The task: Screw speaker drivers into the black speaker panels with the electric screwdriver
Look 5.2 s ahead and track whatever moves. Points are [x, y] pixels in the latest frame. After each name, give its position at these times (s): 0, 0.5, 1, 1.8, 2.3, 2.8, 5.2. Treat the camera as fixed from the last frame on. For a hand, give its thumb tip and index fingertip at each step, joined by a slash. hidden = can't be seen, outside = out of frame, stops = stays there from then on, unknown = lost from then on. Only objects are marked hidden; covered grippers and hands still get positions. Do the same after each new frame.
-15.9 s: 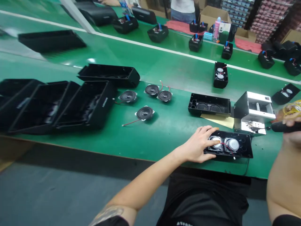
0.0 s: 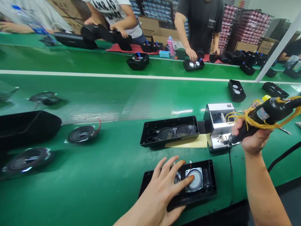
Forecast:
black electric screwdriver with yellow cord: [261, 117] [249, 153] [227, 138] [222, 138] [235, 144] [252, 153] hidden
black speaker panel: [179, 185] [181, 186] [182, 186] [182, 185] [182, 185] [179, 186] [191, 185]
round speaker driver with red wire: [175, 179] [175, 182] [177, 180] [176, 181] [176, 181] [176, 180] [184, 184]
round speaker driver with red wire: [194, 180] [195, 180] [196, 180] [195, 181] [195, 181] [195, 180] [201, 180]
left hand: [175, 200]/[192, 178] [186, 206]/[194, 178] [187, 203]/[196, 178] [189, 203]/[196, 177] [187, 205]/[196, 177] [187, 204]/[194, 178] [186, 209]/[198, 181]
right hand: [273, 128]/[243, 116] outside/[259, 125] [235, 151]/[209, 132] [227, 152]/[206, 134] unknown

